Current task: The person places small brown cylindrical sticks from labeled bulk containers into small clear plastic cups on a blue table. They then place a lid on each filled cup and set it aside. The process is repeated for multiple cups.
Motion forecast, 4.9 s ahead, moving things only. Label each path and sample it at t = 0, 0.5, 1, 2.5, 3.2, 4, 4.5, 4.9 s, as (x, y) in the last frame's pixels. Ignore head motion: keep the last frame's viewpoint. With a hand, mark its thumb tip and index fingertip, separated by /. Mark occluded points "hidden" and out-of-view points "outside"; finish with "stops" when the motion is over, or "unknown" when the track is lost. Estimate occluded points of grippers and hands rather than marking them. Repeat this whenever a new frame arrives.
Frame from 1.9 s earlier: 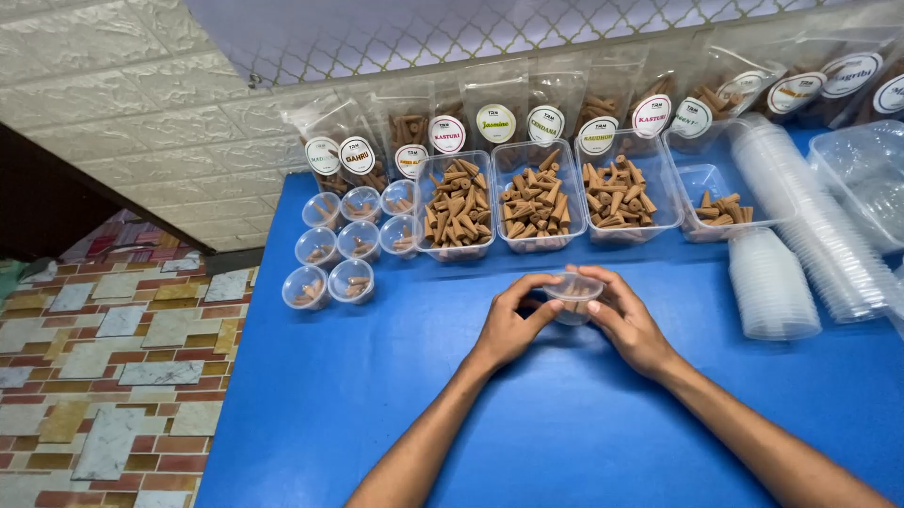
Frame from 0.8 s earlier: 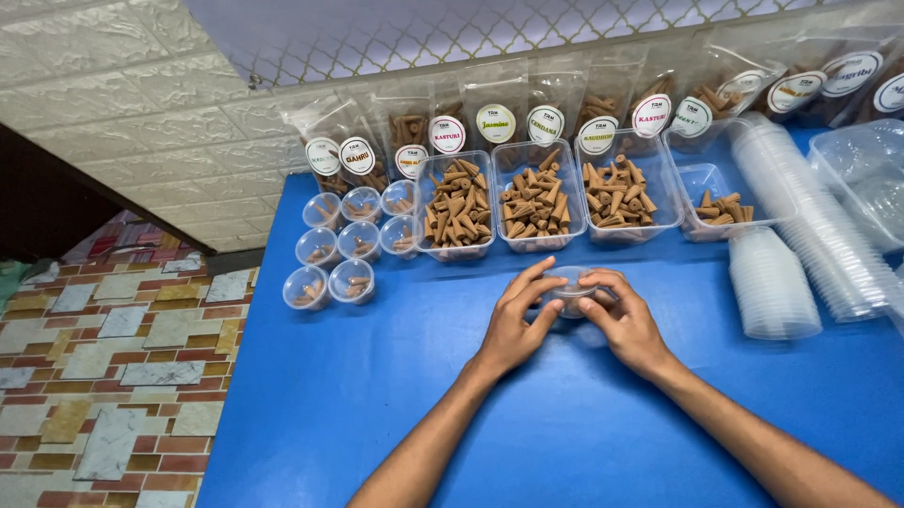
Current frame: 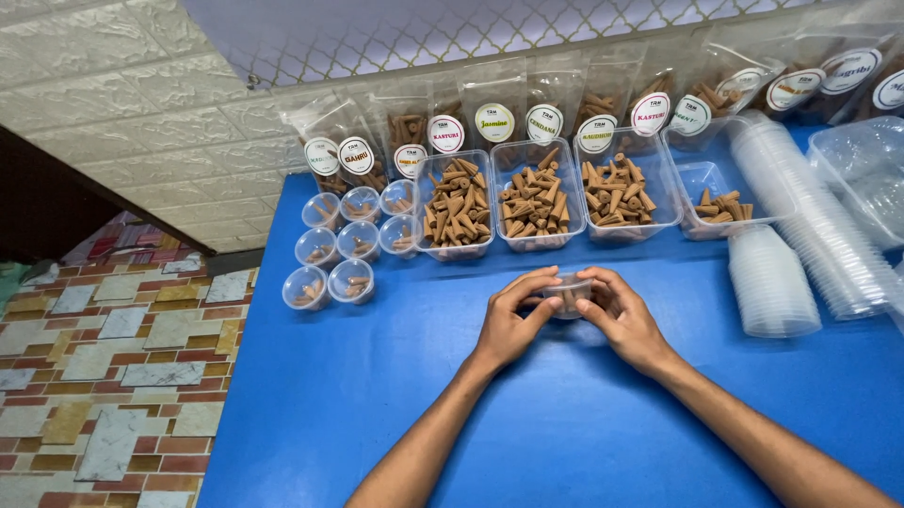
small clear plastic cup: (568, 299) (568, 293) (566, 296) (561, 296) (560, 313) (564, 323) (567, 325) (549, 309)
round clear plastic lid: (566, 284) (568, 279) (566, 280) (561, 290) (560, 310) (564, 320) (567, 323) (549, 305)
left hand: (559, 299)/(560, 281) (562, 302)/(564, 280) (556, 299)/(559, 275) (551, 300)/(555, 259) (543, 295)/(568, 276) (553, 293)/(571, 286) (557, 297)/(564, 291) (528, 284)/(531, 281)
right hand: (580, 302)/(578, 270) (567, 307)/(577, 281) (575, 302)/(577, 268) (578, 301)/(574, 266) (578, 308)/(567, 287) (576, 299)/(562, 294) (581, 295)/(566, 299) (571, 331)/(551, 277)

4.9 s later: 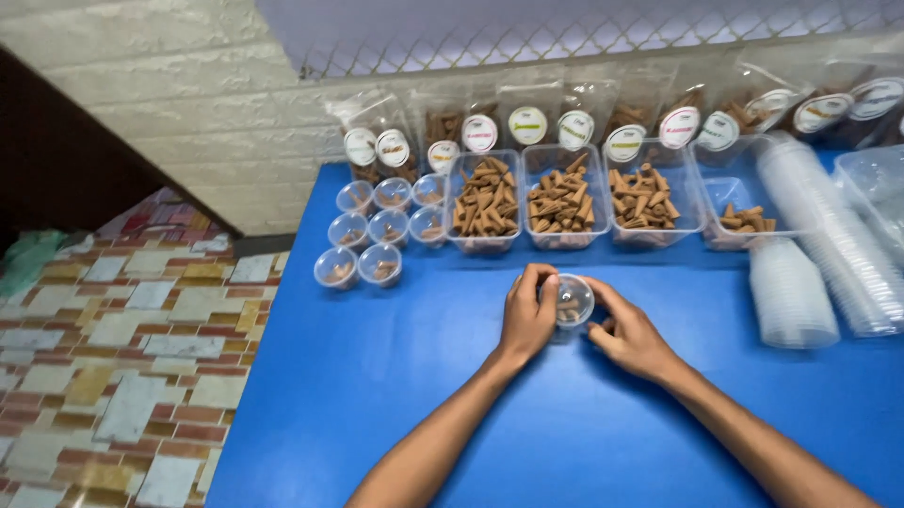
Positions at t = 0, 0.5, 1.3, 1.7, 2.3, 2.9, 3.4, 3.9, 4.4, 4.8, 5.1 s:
small clear plastic cup: (569, 303) (479, 288) (424, 262) stops
round clear plastic lid: (569, 299) (479, 284) (423, 258) stops
small clear plastic cup: hidden hidden hidden hidden hidden hidden hidden (809, 332) (818, 340) (831, 373) (668, 292)
left hand: (551, 276)/(555, 273) (481, 304)/(467, 284) (431, 277)/(422, 265) (428, 274)/(405, 261) (431, 277)/(410, 261) (506, 301)/(507, 293) (743, 378)/(748, 358) (784, 345)/(803, 324) (786, 356)/(808, 330) (798, 397)/(814, 334) (661, 322)/(649, 279)
right hand: (590, 326)/(574, 273) (492, 314)/(490, 263) (436, 284)/(439, 246) (436, 285)/(439, 245) (440, 284)/(439, 246) (495, 300)/(484, 259) (742, 364)/(729, 333) (825, 334)/(840, 332) (843, 338)/(846, 332) (871, 355)/(859, 336) (697, 290)/(688, 256)

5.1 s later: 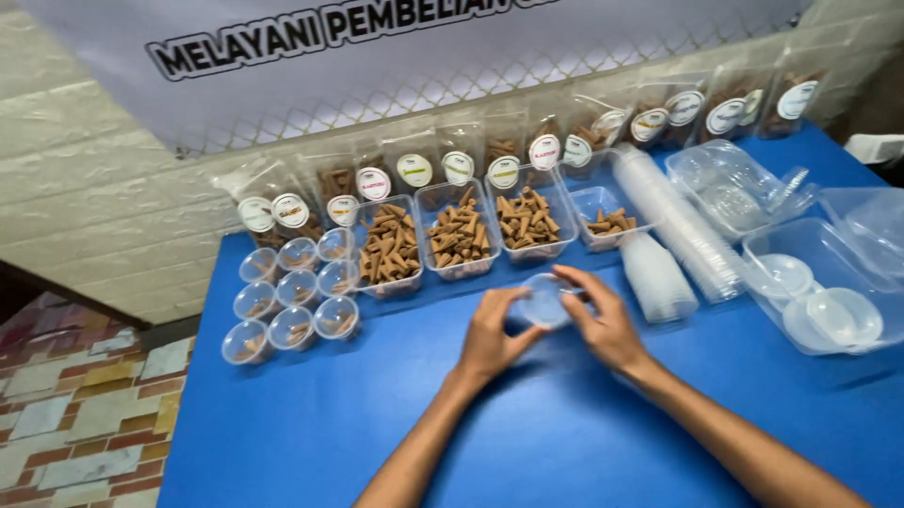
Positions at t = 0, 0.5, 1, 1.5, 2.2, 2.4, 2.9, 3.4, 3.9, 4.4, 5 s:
small clear plastic cup: (547, 301) (499, 294) (498, 295) (497, 297) (495, 294) (493, 296) (491, 297) (495, 295) (500, 295) (500, 295) (493, 292)
brown incense cone: hidden hidden hidden hidden (501, 253) (490, 284) (490, 288) stops
left hand: (547, 328)/(530, 293) (499, 318)/(482, 288) stops
right hand: (567, 294)/(555, 266) (495, 317)/(502, 263) (525, 271)/(526, 253) (601, 226)/(602, 215) (517, 255)/(499, 241) (506, 283)/(493, 284) (500, 283)/(477, 277) (503, 285)/(481, 267) (600, 199)/(607, 195) (592, 201)/(604, 190) (501, 282)/(503, 277)

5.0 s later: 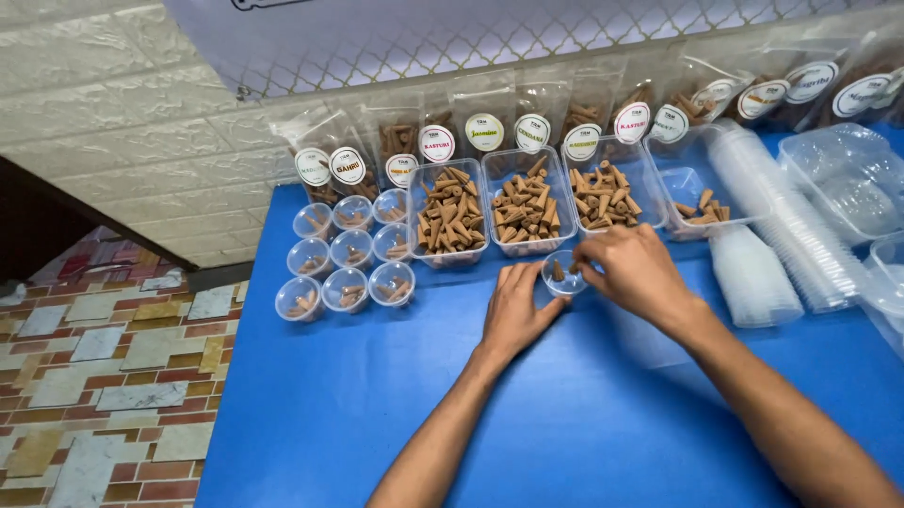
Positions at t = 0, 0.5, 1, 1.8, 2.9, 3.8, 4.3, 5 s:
brown incense cone: hidden hidden hidden hidden (622, 197) (574, 275) stops
right hand: (580, 266)/(583, 261) (575, 270)/(576, 264) (588, 268)/(592, 262) (681, 199)/(686, 183) (644, 197)/(631, 197) (583, 281)/(592, 277) (673, 174)/(679, 172) (685, 185)/(678, 178)

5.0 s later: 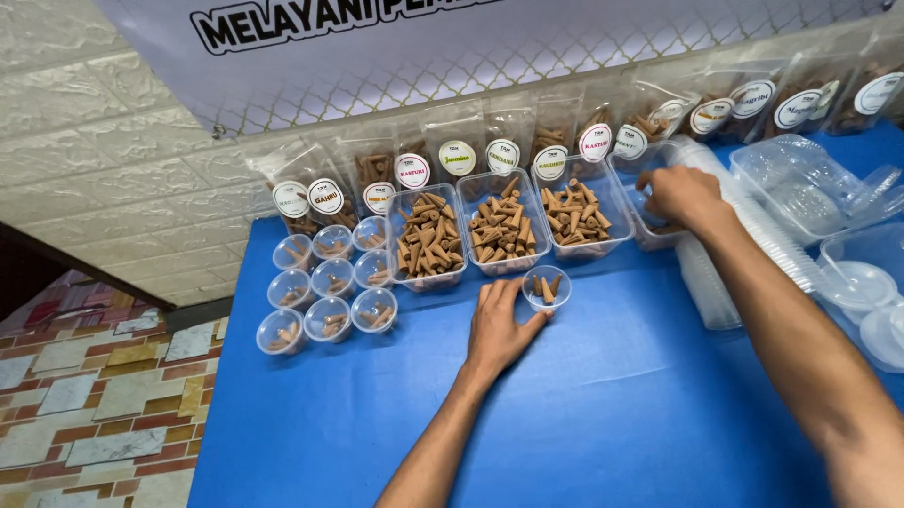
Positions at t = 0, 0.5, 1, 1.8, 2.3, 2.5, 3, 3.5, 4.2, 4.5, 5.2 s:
brown incense cone: hidden hidden hidden hidden hidden hidden (635, 165) (539, 289) hidden hidden hidden
right hand: (649, 199)/(642, 193) (545, 287)/(542, 282) (535, 294)/(533, 284) (567, 250)/(561, 238) (645, 221)/(634, 215) (647, 223)/(637, 217) (641, 172)/(635, 161) (541, 294)/(541, 295) (551, 281)/(538, 268) (550, 311)/(564, 256) (550, 313)/(567, 254)

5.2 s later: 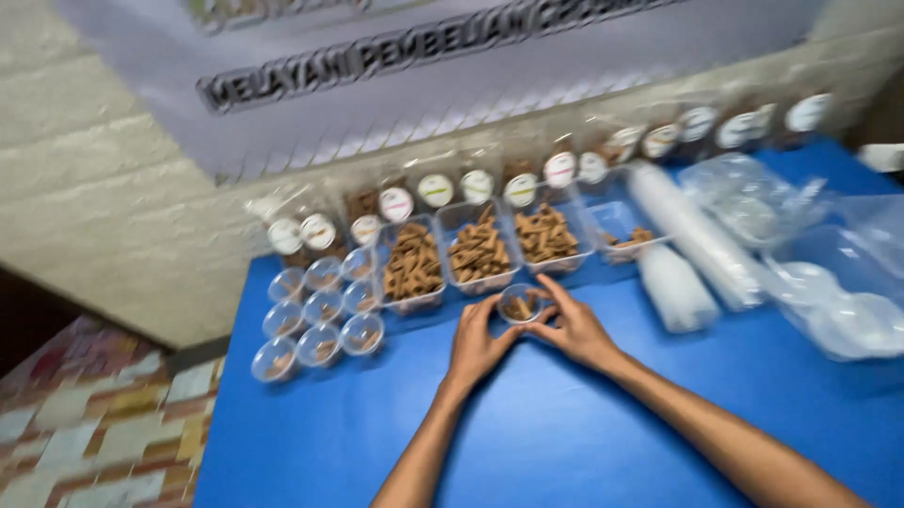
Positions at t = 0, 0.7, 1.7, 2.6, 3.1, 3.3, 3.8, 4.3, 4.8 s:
small clear plastic cup: (521, 305) (763, 383) (798, 361) (805, 352) (805, 352) (797, 357) (678, 382) (512, 319) (503, 317)
round clear plastic lid: hidden hidden hidden (805, 283) (829, 290) (815, 326) (685, 362) (546, 308) (537, 326)
left hand: (524, 329)/(505, 294) (758, 409)/(750, 365) (768, 381)/(762, 355) (774, 390)/(781, 334) (788, 395)/(775, 317) (811, 400)/(796, 322) (691, 407)/(683, 355) (520, 341)/(498, 299) (508, 342)/(486, 314)
right hand: (526, 328)/(538, 272) (759, 420)/(785, 361) (859, 390)/(862, 360) (797, 301)/(785, 276) (825, 293)/(817, 253) (796, 343)/(792, 300) (696, 388)/(688, 345) (557, 315)/(541, 287) (532, 352)/(535, 308)

